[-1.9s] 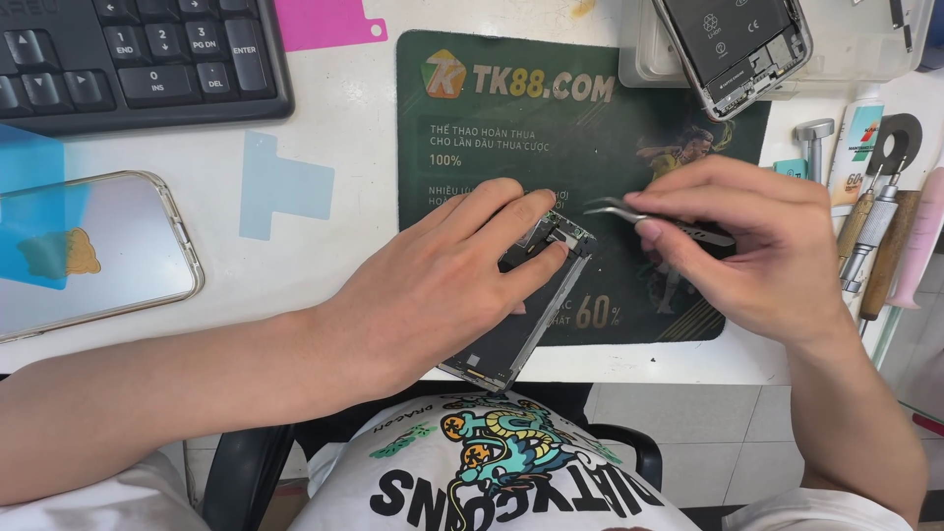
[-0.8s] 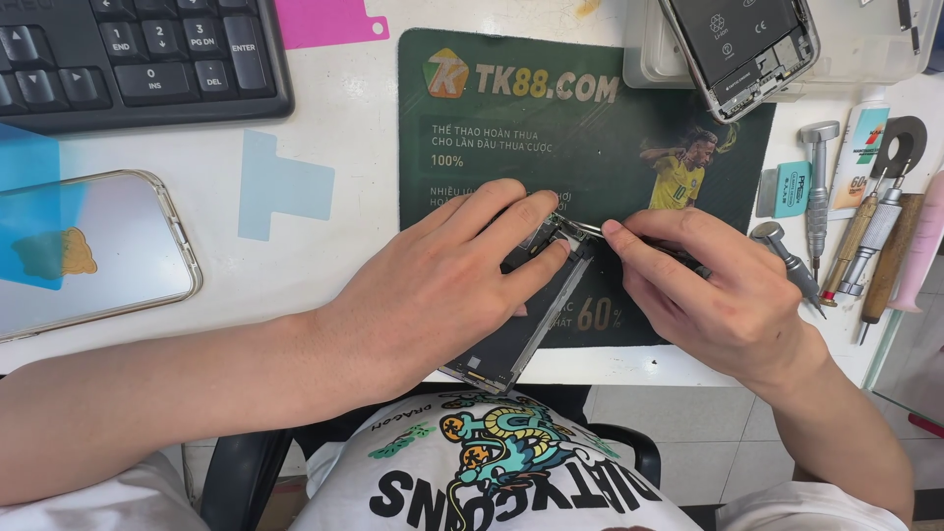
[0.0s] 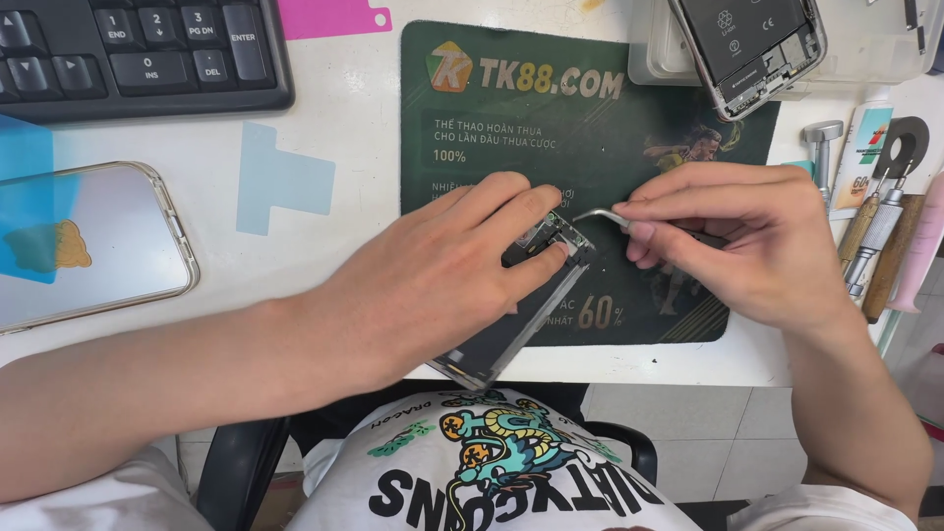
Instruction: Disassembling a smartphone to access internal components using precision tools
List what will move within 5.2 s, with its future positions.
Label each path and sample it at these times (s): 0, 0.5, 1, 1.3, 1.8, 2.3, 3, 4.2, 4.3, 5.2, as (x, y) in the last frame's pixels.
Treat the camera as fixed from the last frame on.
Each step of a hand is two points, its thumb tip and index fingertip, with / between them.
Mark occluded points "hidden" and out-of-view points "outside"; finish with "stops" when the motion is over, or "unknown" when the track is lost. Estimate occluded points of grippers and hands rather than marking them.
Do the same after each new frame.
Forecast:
detached phone screen assembly: (513, 301) (487, 299) (486, 298) (486, 298) (493, 303) (544, 310) (547, 309) (576, 306) stops
curved metal tweezers: (653, 230) (645, 237) (644, 238) (645, 238) (699, 226) (711, 255) stops
grey precision screwdriver: hidden hidden hidden hidden hidden hidden (818, 265) (753, 210) (745, 215) (697, 231)
left hand: (460, 274)/(553, 239) (471, 269)/(550, 249) (474, 271)/(547, 249) (477, 275)/(547, 249) (488, 286)/(549, 252) (481, 256)/(598, 256) (481, 368)/(575, 212) (526, 399)/(578, 214) (526, 398)/(570, 215) (522, 394)/(557, 209)
right hand: (634, 230)/(621, 217) (633, 235)/(609, 233) (630, 233)/(609, 235) (627, 230)/(605, 237) (675, 220)/(686, 195) (690, 243)/(712, 232) (809, 245)/(818, 244) (684, 204)/(810, 147) (678, 212)/(793, 153) (651, 228)/(744, 189)

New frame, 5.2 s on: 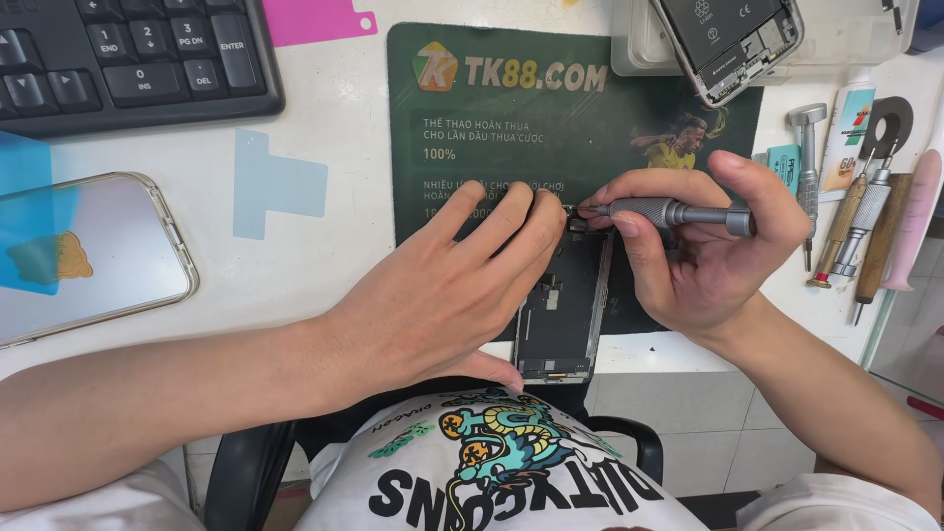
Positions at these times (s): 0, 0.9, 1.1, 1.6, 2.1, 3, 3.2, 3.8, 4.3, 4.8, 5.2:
grey precision screwdriver: (667, 214) (633, 218) (629, 218) (623, 220) (631, 217) (626, 216) (629, 218) (624, 220) (624, 221) (625, 218) (631, 215)
right hand: (631, 216)/(714, 172) (601, 226)/(617, 188) (608, 224)/(642, 186) (602, 226)/(620, 200) (622, 229)/(590, 204) (580, 228)/(657, 215) (615, 210)/(637, 198) (593, 216)/(635, 201) (582, 215)/(626, 197) (560, 215)/(631, 193) (583, 192)/(632, 186)

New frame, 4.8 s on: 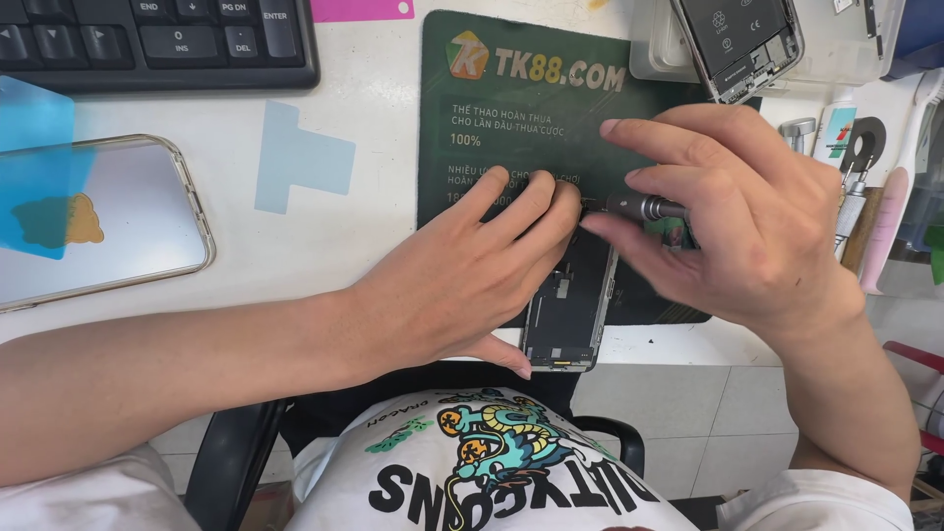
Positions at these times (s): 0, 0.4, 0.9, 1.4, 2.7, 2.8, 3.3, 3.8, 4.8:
grey precision screwdriver: (647, 207) (654, 203) (658, 205) (656, 203) (658, 210) (703, 221) (855, 237) (762, 242) (744, 244)
left hand: (528, 378)/(554, 198) (529, 379)/(551, 201) (526, 377)/(554, 201) (526, 377)/(547, 204) (528, 378)/(549, 203) (528, 378)/(555, 196) (565, 258)/(561, 90) (550, 87)/(556, 68) (574, 100)/(542, 100)
right hand: (585, 202)/(655, 183) (609, 181)/(657, 175) (631, 182)/(658, 179) (595, 200)/(657, 179) (601, 203)/(645, 163) (642, 230)/(713, 171) (841, 216)/(894, 146) (729, 216)/(734, 195) (717, 216)/(714, 201)

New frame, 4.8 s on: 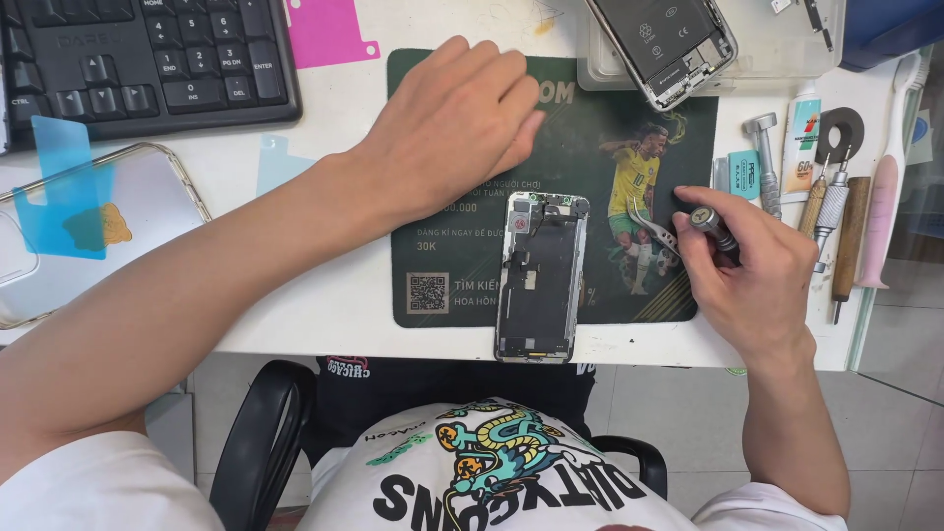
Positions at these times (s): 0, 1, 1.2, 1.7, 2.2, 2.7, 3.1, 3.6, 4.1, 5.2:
curved metal tweezers: (667, 239) (667, 239) (667, 239) (667, 239) (667, 239) (667, 239) (656, 238) (719, 197) (724, 210) (724, 210)
grey precision screwdriver: (717, 236) (716, 240) (716, 241) (714, 238) (713, 237) (713, 238) (703, 243) (745, 218) (796, 185) (628, 104)
left hand: (533, 113)/(502, 114) (497, 103)/(502, 142) (496, 102)/(493, 148) (534, 116)/(526, 117) (530, 120)/(522, 124) (541, 112)/(533, 113) (512, 87)/(497, 103) (475, 138)/(502, 133) (480, 153)/(496, 159) (526, 191)/(493, 166)
right hand: (688, 211)/(683, 196) (689, 218)/(681, 201) (688, 217)/(680, 202) (687, 217)/(680, 200) (688, 216)/(679, 201) (687, 217)/(679, 200) (662, 235)/(672, 209) (734, 194)/(727, 182) (880, 178)/(780, 150) (591, 112)/(660, 43)

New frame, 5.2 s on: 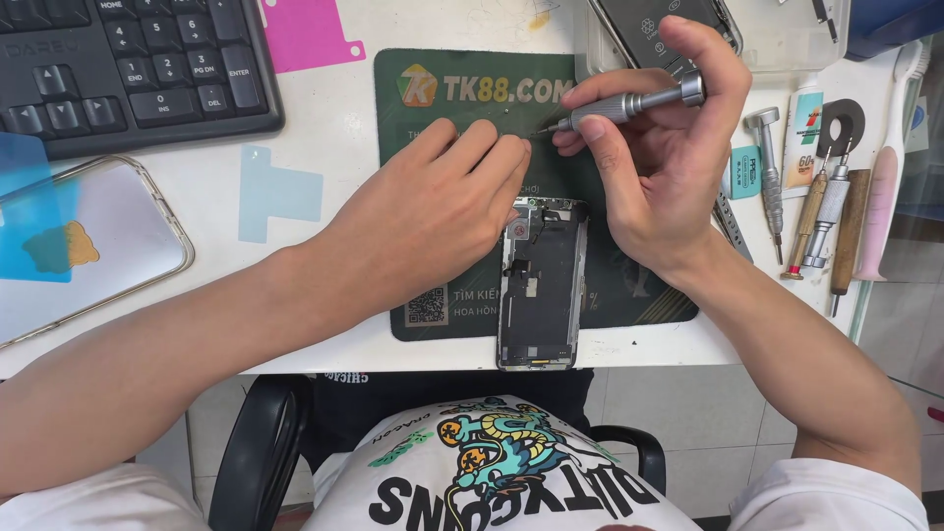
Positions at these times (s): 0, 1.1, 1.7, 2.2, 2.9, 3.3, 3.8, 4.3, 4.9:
left hand: (518, 197)/(483, 173) (516, 196)/(479, 174) (517, 195)/(479, 172) (520, 195)/(477, 175) (516, 179)/(493, 161) (520, 198)/(492, 155) (521, 202)/(530, 128) (525, 201)/(526, 134) (525, 201)/(525, 135)

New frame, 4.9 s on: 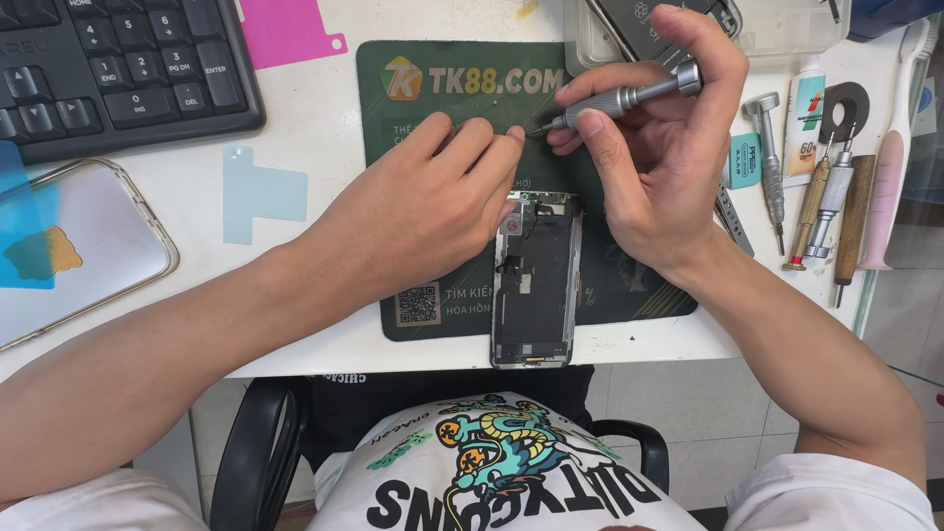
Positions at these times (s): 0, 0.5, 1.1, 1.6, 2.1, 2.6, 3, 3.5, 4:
left hand: (515, 197)/(514, 129) (515, 199)/(512, 127) (514, 176)/(506, 121) (529, 155)/(510, 152) (522, 149)/(502, 157) stops

